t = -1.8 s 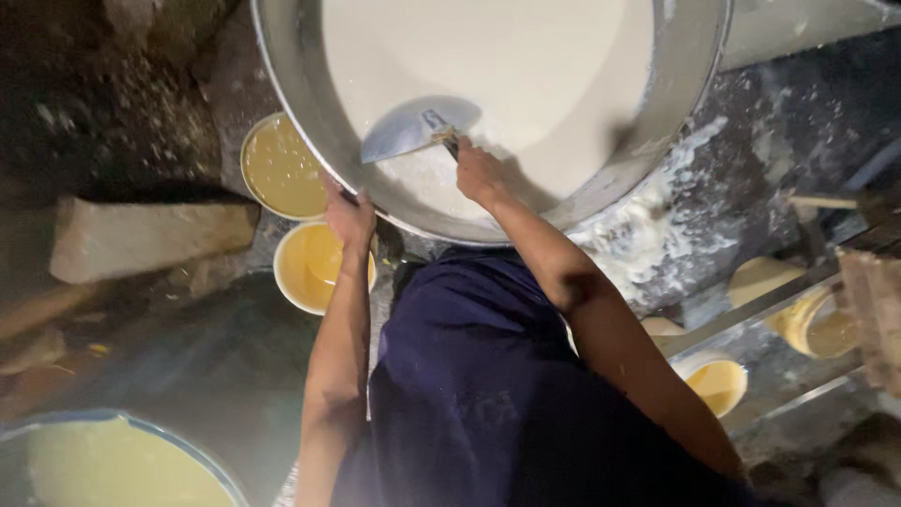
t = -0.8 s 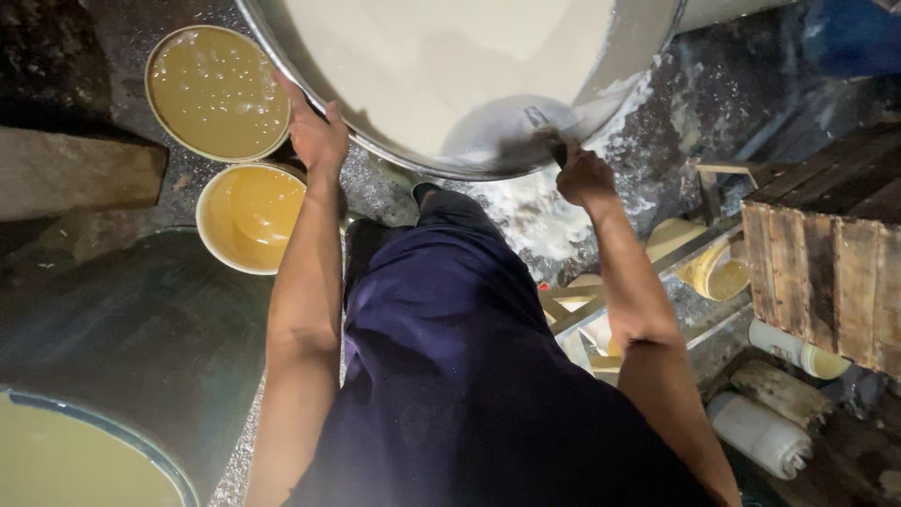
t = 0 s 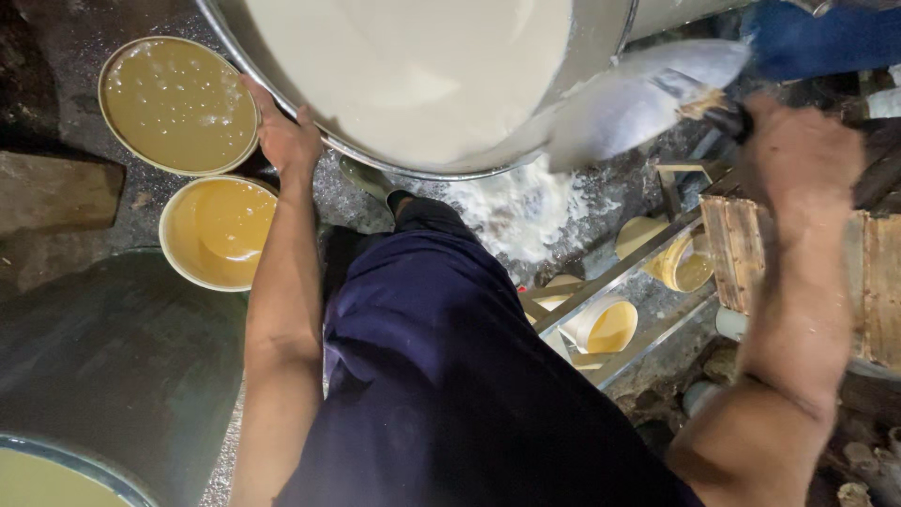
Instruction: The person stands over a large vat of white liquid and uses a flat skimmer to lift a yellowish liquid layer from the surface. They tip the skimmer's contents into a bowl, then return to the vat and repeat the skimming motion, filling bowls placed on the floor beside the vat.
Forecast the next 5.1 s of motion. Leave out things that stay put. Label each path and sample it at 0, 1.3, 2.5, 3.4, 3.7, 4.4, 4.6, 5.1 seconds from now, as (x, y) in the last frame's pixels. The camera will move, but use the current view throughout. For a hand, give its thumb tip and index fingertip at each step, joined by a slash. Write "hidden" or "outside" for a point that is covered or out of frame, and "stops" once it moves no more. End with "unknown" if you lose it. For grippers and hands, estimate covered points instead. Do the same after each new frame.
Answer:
wide shallow metal skimmer with handle: (645, 101) (548, 36) outside (358, 53) (397, 74) (496, 113) (514, 111) outside
left hand: (306, 105)/(225, 65) (295, 114)/(215, 63) (292, 119)/(217, 72) (292, 112)/(217, 65) (293, 104)/(228, 58) (289, 101)/(212, 55) (287, 104)/(214, 58) (286, 111)/(212, 65)
right hand: (755, 131)/(746, 113) (514, 84)/(521, 88) (405, 55)/(425, 59) (400, 101)/(399, 83) (436, 123)/(438, 104) (537, 156)/(541, 138) (565, 143)/(569, 135) (487, 17)/(502, 8)

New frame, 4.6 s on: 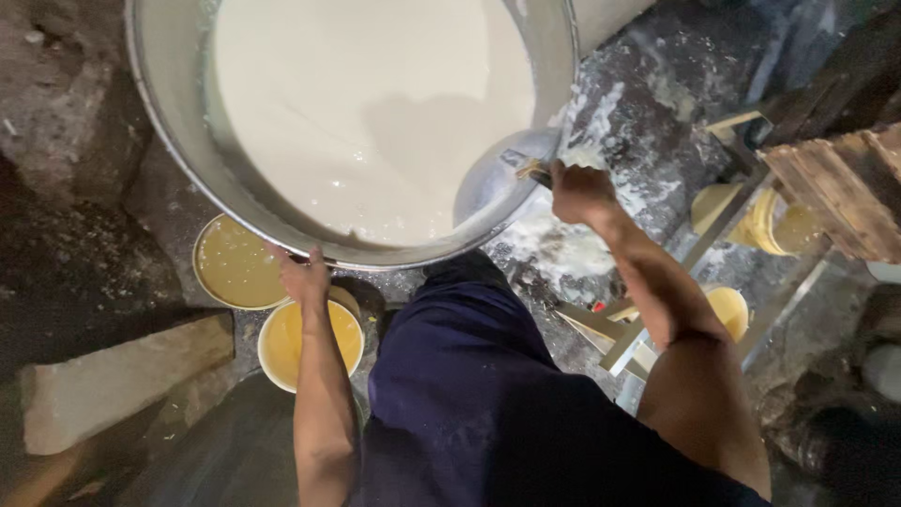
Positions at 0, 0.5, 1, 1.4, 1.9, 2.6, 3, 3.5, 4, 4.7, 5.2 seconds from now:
wide shallow metal skimmer with handle: (504, 176) (380, 32) (347, 38) (328, 83) (298, 120) (391, 144) (440, 142) (486, 153) (407, 180) (243, 202) (254, 198)
left hand: (317, 246)/(257, 236) (316, 253)/(255, 243) (317, 271)/(260, 263) (320, 285)/(263, 276) (320, 295)/(264, 287) (314, 280)/(260, 266) (311, 261)/(255, 249) (310, 248)/(253, 236) (313, 261)/(280, 246) (367, 373)/(358, 375) (379, 405)/(375, 412)
right hand: (562, 187)/(565, 176) (443, 121)/(453, 108) (333, 53)/(350, 39) (324, 101)/(336, 82) (359, 140)/(357, 111) (437, 162)/(438, 150) (472, 168)/(477, 154) (522, 177)/(527, 162) (507, 222)/(500, 205) (362, 260)/(360, 255) (363, 226)/(369, 225)

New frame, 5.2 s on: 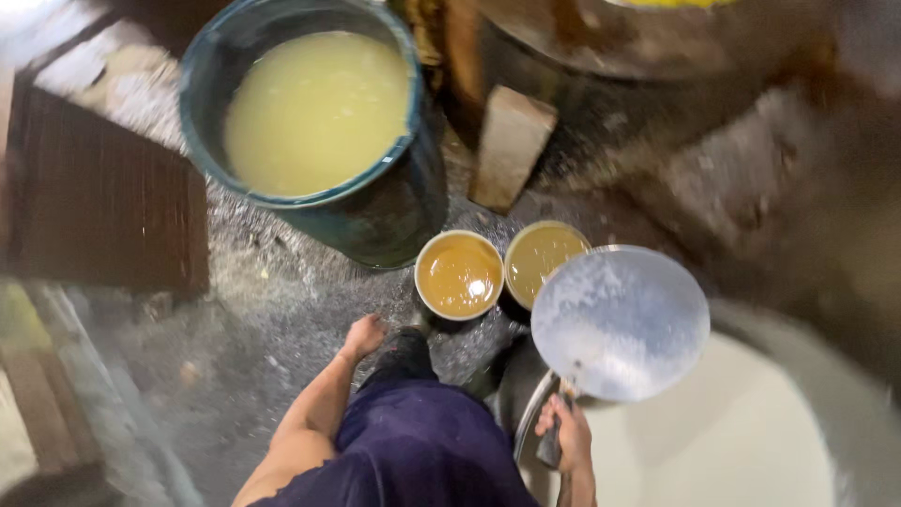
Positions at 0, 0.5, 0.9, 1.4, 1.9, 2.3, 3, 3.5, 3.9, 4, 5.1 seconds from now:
wide shallow metal skimmer with handle: (619, 324) (599, 117) (418, 15) (362, 165) (321, 157) (380, 155) (642, 380) (678, 443) (684, 432) (682, 432) outside
left hand: (391, 319)/(384, 309) (269, 230)/(259, 241) (270, 207)/(246, 210) (265, 222)/(240, 223) (252, 216)/(229, 214) (243, 217)/(227, 217) (365, 295)/(351, 299) (446, 286)/(435, 276) (449, 320)/(447, 304) (447, 319)/(447, 302) (468, 323)/(469, 311)
right hand: (555, 396)/(553, 400) (521, 225)/(518, 219) (413, 115)/(419, 111) (383, 216)/(388, 216) (345, 219)/(353, 220) (386, 242)/(396, 244) (572, 455)/(571, 461) (594, 452)/(591, 457) (611, 427)/(610, 430) (612, 427)/(610, 430) outside

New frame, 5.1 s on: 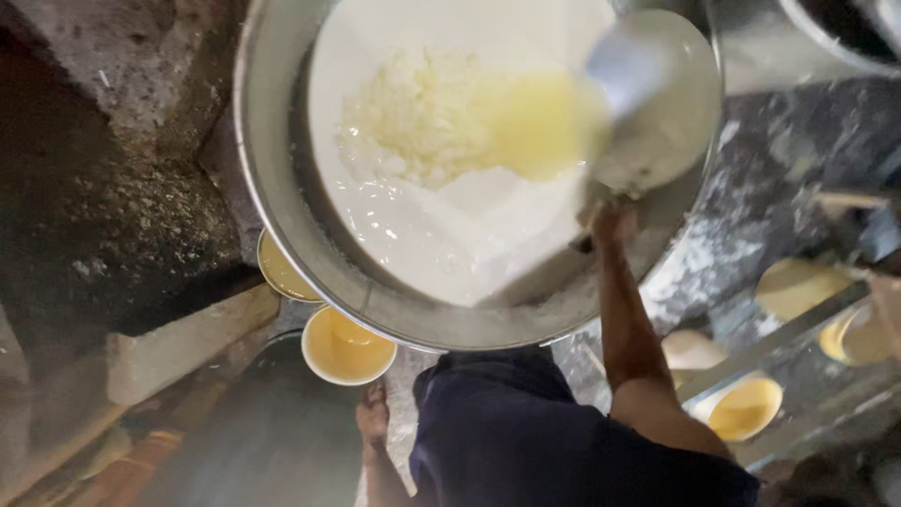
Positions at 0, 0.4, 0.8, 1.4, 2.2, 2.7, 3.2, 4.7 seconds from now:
wide shallow metal skimmer with handle: (608, 96) outside (142, 230) (156, 504) outside (195, 465) (350, 203) (448, 103)
left hand: (383, 373)/(373, 364) (376, 395)/(370, 394) outside outside outside outside unknown
right hand: (612, 188)/(620, 191) (611, 105)/(634, 81) (299, 303)/(296, 294) (211, 476)/(202, 470) outside (303, 479)/(304, 472) (445, 266)/(448, 265) (457, 169)/(465, 158)

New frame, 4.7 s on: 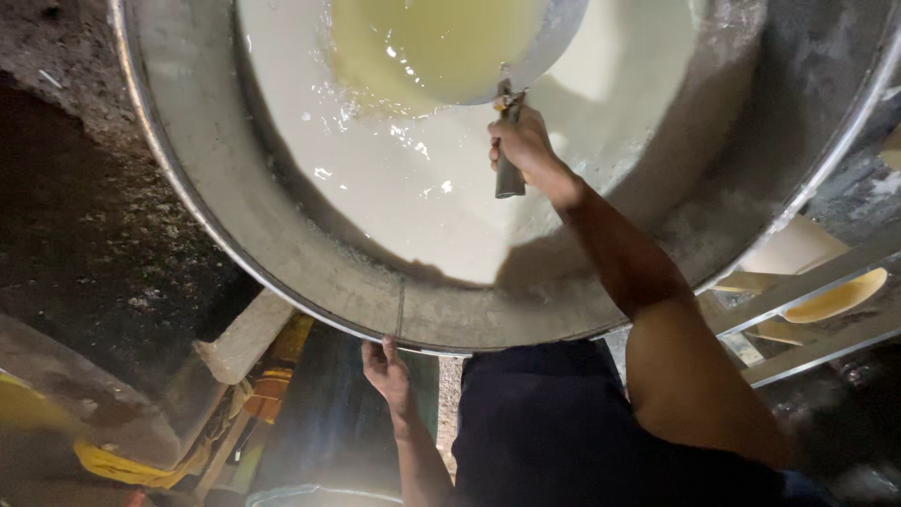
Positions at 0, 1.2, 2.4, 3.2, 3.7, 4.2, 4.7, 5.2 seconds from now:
wide shallow metal skimmer with handle: (462, 31) (389, 26) (471, 173) (633, 152) (704, 65) outside (701, 85) (663, 126)
left hand: (386, 336)/(385, 331) (387, 268)/(365, 255) (386, 267)/(369, 252) (382, 270)/(362, 254) (378, 277)/(363, 260) stops
right hand: (489, 127)/(497, 106) (539, 142)/(576, 101) (549, 204)/(549, 177) (712, 162)/(719, 138) (834, 93)/(835, 63) (684, 72)/(747, 56) (659, 139)/(658, 143) (619, 168)/(618, 169)

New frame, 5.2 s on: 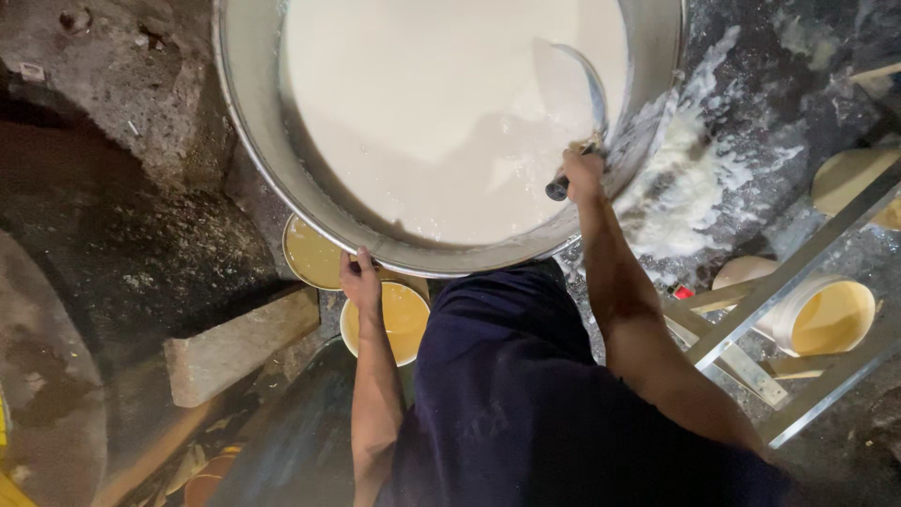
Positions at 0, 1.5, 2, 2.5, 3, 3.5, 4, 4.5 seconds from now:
wide shallow metal skimmer with handle: (583, 96) (400, 128) (400, 171) (454, 185) (524, 195) (592, 181) (730, 150) (620, 44)
left hand: (362, 243)/(353, 236) (361, 242)/(353, 235) (362, 235)/(348, 231) (381, 229)/(327, 230) (384, 225)/(332, 223) (385, 222)/(333, 219) (383, 225)/(334, 222) (381, 229)/(333, 224)
right hand: (560, 136)/(561, 140) (429, 167)/(437, 146) (445, 192)/(441, 176) (509, 207)/(507, 188) (569, 200)/(577, 185) (691, 193)/(682, 179) (859, 153)/(851, 140) (720, 111)/(736, 88)

